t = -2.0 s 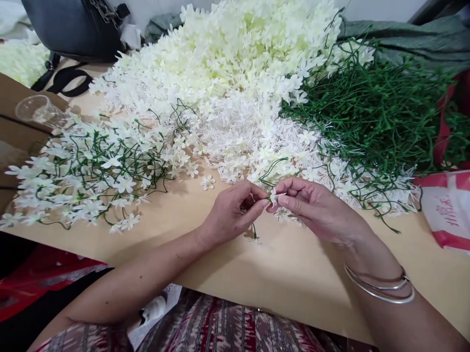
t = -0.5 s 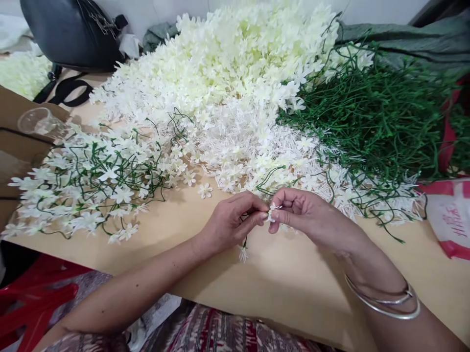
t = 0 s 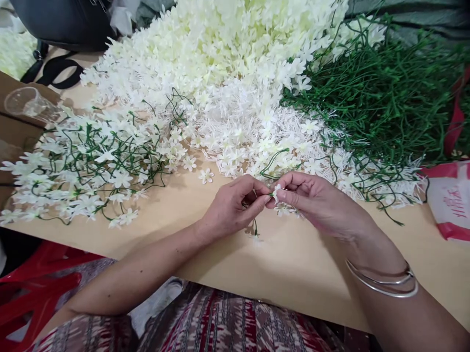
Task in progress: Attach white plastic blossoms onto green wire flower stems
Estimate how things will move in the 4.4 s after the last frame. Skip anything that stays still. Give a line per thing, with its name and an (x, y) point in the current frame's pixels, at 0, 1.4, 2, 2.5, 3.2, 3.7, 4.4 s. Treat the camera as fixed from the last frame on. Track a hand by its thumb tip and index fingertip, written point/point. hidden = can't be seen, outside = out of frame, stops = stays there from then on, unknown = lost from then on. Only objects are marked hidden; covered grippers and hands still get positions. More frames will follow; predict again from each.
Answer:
forked green wire stem: (270, 163) (270, 163) (270, 163) (270, 163) (281, 157) (290, 158) (319, 179)
left hand: (271, 198)/(268, 198) (209, 162)/(210, 144) (269, 164)/(262, 161) (267, 148)/(263, 158) (267, 168)/(264, 167) (276, 153)/(268, 160) (277, 168)/(265, 171)
right hand: (273, 192)/(277, 194) (274, 191)/(278, 195) (306, 199)/(308, 206) (321, 182)/(320, 185) (299, 154)/(294, 156) (312, 145)/(296, 148) (298, 176)/(299, 181)

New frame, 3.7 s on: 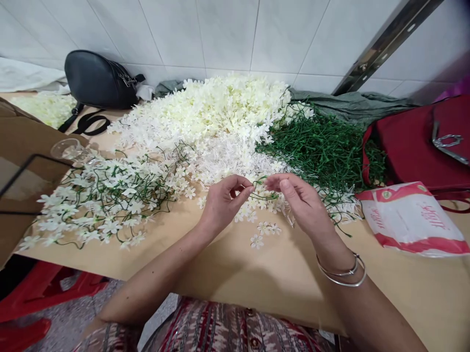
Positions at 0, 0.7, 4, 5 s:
forked green wire stem: (263, 191) (284, 205) hidden hidden
left hand: (253, 188)/(249, 192) (254, 198)/(247, 199) unknown
right hand: (273, 184)/(267, 184) (270, 203)/(272, 206) (350, 257)/(338, 243) (272, 191)/(268, 196)

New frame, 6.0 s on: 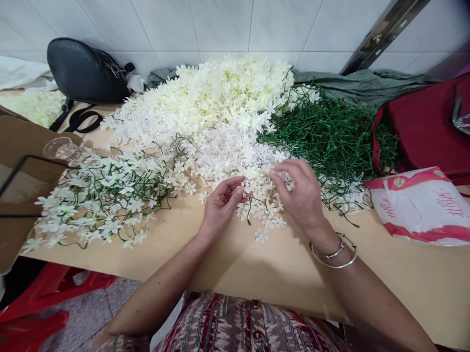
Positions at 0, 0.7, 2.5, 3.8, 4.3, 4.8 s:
right hand: (270, 177)/(269, 174) (281, 173)/(282, 175) (263, 181)/(264, 179) (260, 188)/(263, 188) (262, 187)/(258, 192) (261, 189)/(256, 195)

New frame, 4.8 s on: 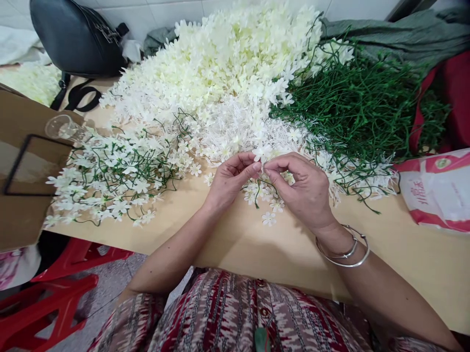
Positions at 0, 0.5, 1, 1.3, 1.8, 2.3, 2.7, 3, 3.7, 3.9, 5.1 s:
forked green wire stem: (258, 191) (258, 191) (258, 191) (258, 191) (258, 191) (258, 191) (259, 192) (259, 193) (260, 195) (262, 201) (261, 192)
white plastic blossom: (261, 159) (267, 163) (269, 163) (267, 165) (268, 165) (266, 163) (267, 165) (279, 157) (290, 149) (291, 149) (274, 171)
left hand: (263, 166)/(258, 159) (266, 173)/(270, 165) (268, 171)/(265, 167) (267, 169)/(263, 164) (264, 169)/(264, 169) (265, 169)/(263, 168) (266, 170)/(263, 168) (264, 167)/(261, 164) (268, 188)/(271, 186) (274, 187)/(271, 188) (273, 171)/(267, 173)
right hand: (270, 168)/(265, 175) (268, 169)/(271, 153) (266, 167)/(273, 165) (266, 167)/(271, 168) (265, 168)/(272, 164) (264, 167)/(265, 157) (264, 166)/(268, 163) (274, 158)/(279, 157) (287, 149)/(292, 152) (286, 149)/(292, 151) (271, 169)/(272, 172)

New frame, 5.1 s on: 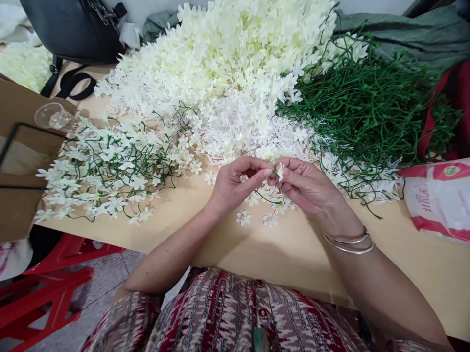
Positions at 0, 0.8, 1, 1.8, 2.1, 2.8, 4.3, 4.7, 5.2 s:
forked green wire stem: (266, 195) (263, 195) (263, 193) (267, 189) (266, 193) (262, 232) (244, 239) stops
white plastic blossom: (280, 172) (275, 170) (274, 168) (280, 166) (281, 170) (287, 225) (266, 242) stops
white plastic blossom: hidden hidden hidden hidden hidden hidden (238, 170) (243, 174) (248, 171)
left hand: (279, 172)/(272, 173) (273, 170)/(265, 176) (272, 170)/(265, 176) (274, 166)/(269, 170) (277, 169)/(269, 175) (283, 220)/(278, 223) (241, 175)/(236, 170) (246, 177)/(240, 177) (250, 171)/(243, 169)
right hand: (277, 170)/(277, 172) (271, 169)/(272, 175) (270, 169)/(272, 174) (280, 165)/(276, 164) (274, 171)/(277, 170) (290, 181)/(294, 182) (284, 163)/(279, 168) (276, 169)/(268, 171) (274, 169)/(270, 174)

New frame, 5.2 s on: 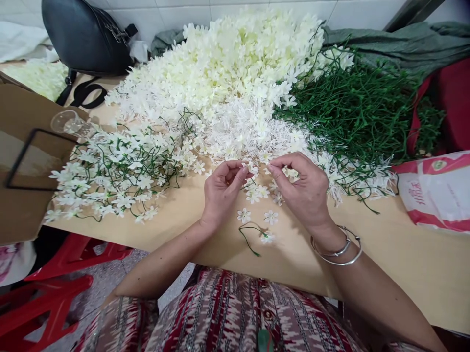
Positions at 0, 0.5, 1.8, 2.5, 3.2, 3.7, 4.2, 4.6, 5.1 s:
forked green wire stem: (246, 234) (246, 234) (246, 234) (259, 233) (264, 176) (260, 185) (258, 186) (255, 186) (254, 187)
white plastic blossom: (267, 237) (267, 237) (267, 237) (267, 237) (265, 218) (265, 204) (264, 204) (262, 198) (261, 198)
white plastic blossom: (248, 168) (254, 171) (261, 173) (286, 155) (276, 173) (271, 177) (270, 178) (264, 177) (260, 176)
left hand: (250, 168)/(244, 167) (255, 172)/(250, 170) (259, 179)/(256, 177) (263, 252)/(257, 252) (265, 178)/(260, 180) (266, 177)/(259, 182) (265, 177)/(259, 182) (262, 176)/(256, 181) (260, 176)/(253, 182)
right hand: (273, 165)/(269, 171) (259, 175)/(261, 176) (261, 172)/(262, 175) (282, 154)/(289, 158) (273, 171)/(271, 176) (268, 175)/(268, 180) (267, 174)/(268, 178) (261, 176)/(263, 180) (257, 176)/(261, 180)

